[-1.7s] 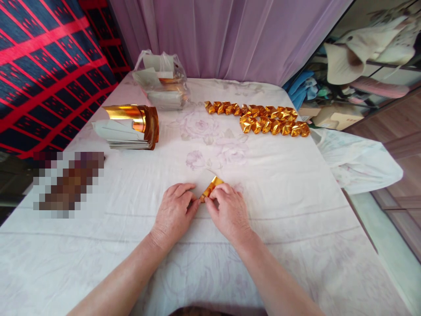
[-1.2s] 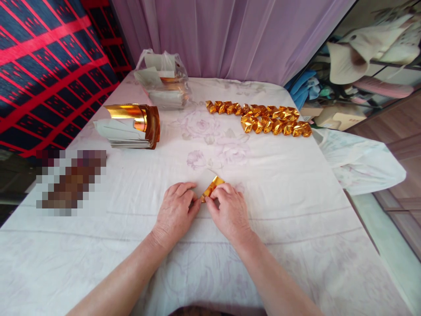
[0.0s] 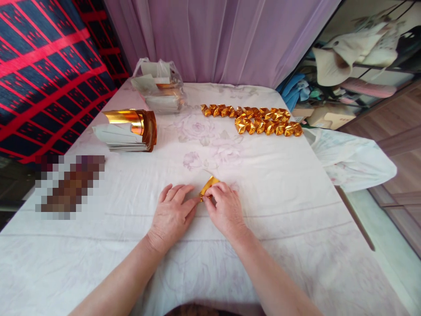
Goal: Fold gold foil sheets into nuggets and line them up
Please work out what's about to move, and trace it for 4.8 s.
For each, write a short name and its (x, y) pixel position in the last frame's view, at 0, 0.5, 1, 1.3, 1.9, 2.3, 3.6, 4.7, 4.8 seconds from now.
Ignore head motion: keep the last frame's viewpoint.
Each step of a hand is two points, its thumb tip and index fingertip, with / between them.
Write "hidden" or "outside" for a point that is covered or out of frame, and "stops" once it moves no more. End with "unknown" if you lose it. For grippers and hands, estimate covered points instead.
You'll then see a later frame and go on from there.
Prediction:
gold foil sheet: (209, 186) (208, 186) (207, 185) (207, 186) (207, 185) (207, 185) (206, 178) stops
left hand: (193, 204)/(200, 200) (190, 212)/(196, 201) (190, 211)/(196, 202) (189, 211)/(195, 202) (198, 211)/(201, 198) (194, 212)/(197, 199) (194, 185)/(194, 186) (190, 186)/(194, 186) (190, 186)/(194, 186)
right hand: (206, 197)/(206, 198) (206, 196)/(206, 198) (204, 196)/(205, 195) (211, 194)/(207, 195) (210, 193)/(207, 193) (211, 194)/(206, 195) (201, 186)/(200, 184) (206, 185)/(202, 188) (209, 185)/(203, 189)

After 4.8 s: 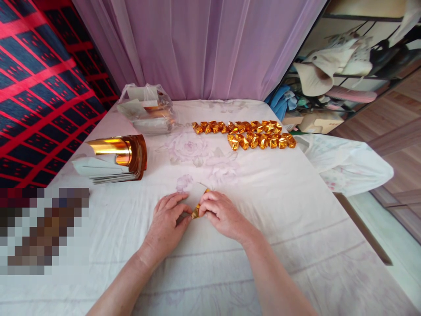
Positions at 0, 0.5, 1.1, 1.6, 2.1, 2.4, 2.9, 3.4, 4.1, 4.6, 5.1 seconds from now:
gold foil sheet: (199, 204) (201, 205) (200, 202) (201, 203) (205, 201) (202, 201) (202, 200) (200, 200) (192, 207) (191, 211) (189, 210)
left hand: (185, 214)/(190, 214) (189, 215)/(191, 214) (187, 214)/(190, 214) (190, 215)/(191, 213) (190, 214)/(193, 210) (185, 210)/(188, 211) (193, 214)/(190, 208) (191, 213)/(188, 206) (188, 211)/(188, 203) (184, 214)/(191, 205) (190, 227)/(191, 214)
right hand: (206, 211)/(200, 218) (196, 216)/(198, 215) (205, 212)/(199, 217) (213, 201)/(207, 204) (221, 196)/(212, 191) (220, 199)/(212, 192) (227, 205)/(209, 190) (217, 200)/(203, 193) (198, 209)/(191, 210) (202, 212)/(196, 216) (198, 215)/(192, 219)

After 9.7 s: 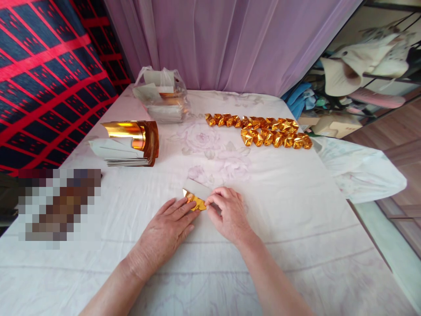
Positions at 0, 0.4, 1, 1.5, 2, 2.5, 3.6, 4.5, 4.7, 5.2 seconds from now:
gold foil sheet: (197, 197) (197, 197) (197, 196) (198, 196) (197, 198) (196, 196) (197, 199) (204, 208) stops
left hand: (192, 225)/(200, 212) (192, 224)/(200, 213) (192, 224)/(200, 212) (192, 222)/(200, 212) (190, 216)/(199, 208) (181, 207)/(188, 191) (185, 211)/(192, 195) (191, 209)/(196, 207) (195, 213)/(198, 210) (193, 211)/(193, 212)
right hand: (209, 206)/(205, 206) (210, 205)/(206, 204) (210, 205)/(207, 204) (215, 204)/(208, 204) (205, 210)/(200, 205) (205, 209)/(201, 202) (205, 203)/(205, 203) (216, 208)/(210, 205) (215, 208)/(211, 207) (216, 203)/(216, 208)

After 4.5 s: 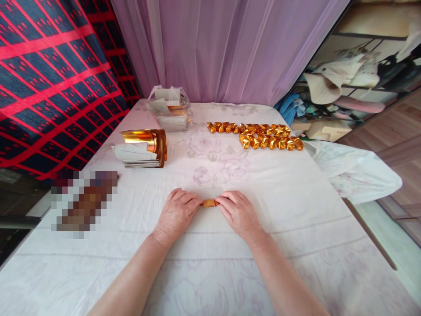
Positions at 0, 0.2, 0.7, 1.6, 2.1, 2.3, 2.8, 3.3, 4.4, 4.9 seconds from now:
left hand: (198, 203)/(202, 203) (202, 206)/(204, 205) (200, 205)/(199, 207) (198, 205)/(201, 200) (198, 207)/(205, 201) (196, 208)/(204, 203) (194, 215)/(208, 206) (201, 216)/(207, 207) (194, 219)/(199, 211) (212, 212)/(212, 203)
right hand: (219, 203)/(215, 201) (219, 202)/(216, 203) (220, 198)/(219, 203) (218, 196)/(219, 202) (218, 196)/(219, 201) (218, 195)/(219, 201) (214, 198)/(218, 200) (221, 199)/(219, 199) (210, 211)/(208, 192) (215, 209)/(214, 191)

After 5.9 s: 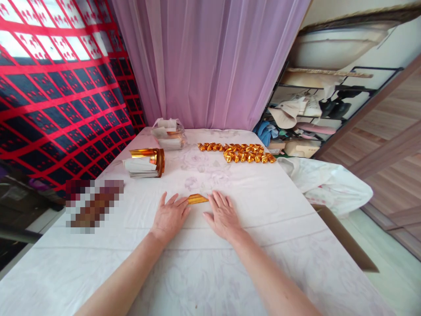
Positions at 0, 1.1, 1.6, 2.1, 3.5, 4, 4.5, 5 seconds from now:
gold foil sheet: (197, 199) (198, 199) (197, 200) (197, 201) (196, 208) (196, 208) (193, 204) (188, 201)
left hand: (189, 207)/(191, 203) (187, 203)/(188, 203) (188, 204)/(188, 204) (189, 204)/(189, 203) (188, 202)/(189, 204) (183, 199)/(188, 200) (183, 196)/(185, 191) (186, 196)/(185, 197)
right hand: (205, 213)/(208, 196) (206, 214)/(209, 198) (207, 213)/(209, 196) (208, 204)/(205, 201) (201, 202)/(201, 206) (203, 203)/(201, 208) (207, 204)/(203, 203) (200, 208)/(199, 209)

